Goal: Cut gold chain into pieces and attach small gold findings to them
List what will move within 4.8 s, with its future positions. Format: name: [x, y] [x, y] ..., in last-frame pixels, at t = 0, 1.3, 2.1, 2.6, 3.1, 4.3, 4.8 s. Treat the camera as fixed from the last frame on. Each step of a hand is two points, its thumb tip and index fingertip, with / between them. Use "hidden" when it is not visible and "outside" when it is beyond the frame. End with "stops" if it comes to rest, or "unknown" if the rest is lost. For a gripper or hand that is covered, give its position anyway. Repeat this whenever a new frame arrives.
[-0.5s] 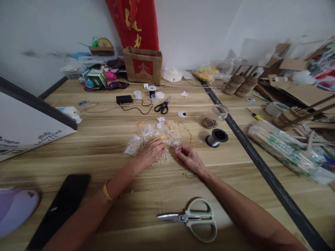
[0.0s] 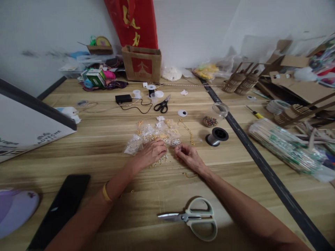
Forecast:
left hand: [166, 152]/[165, 154] [173, 187]/[177, 167] [177, 169]/[179, 151] [174, 167]/[174, 153] [176, 161]/[177, 149] [166, 162]/[169, 157] [168, 167]/[167, 166]
right hand: [175, 151]/[177, 154] [178, 148]/[179, 151] [180, 146]/[180, 149] [185, 143]/[185, 146] [186, 141]/[186, 145] [166, 158]/[166, 159] [166, 161]/[165, 162]

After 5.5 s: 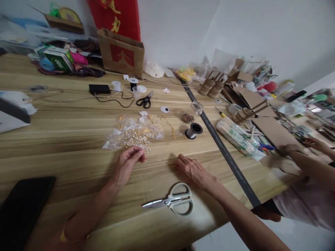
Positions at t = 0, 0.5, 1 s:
left hand: [145, 152]/[144, 154] [138, 146]/[137, 147] [131, 147]/[130, 149]
right hand: [180, 166]/[178, 167] [183, 159]/[182, 161] [184, 158]/[184, 161]

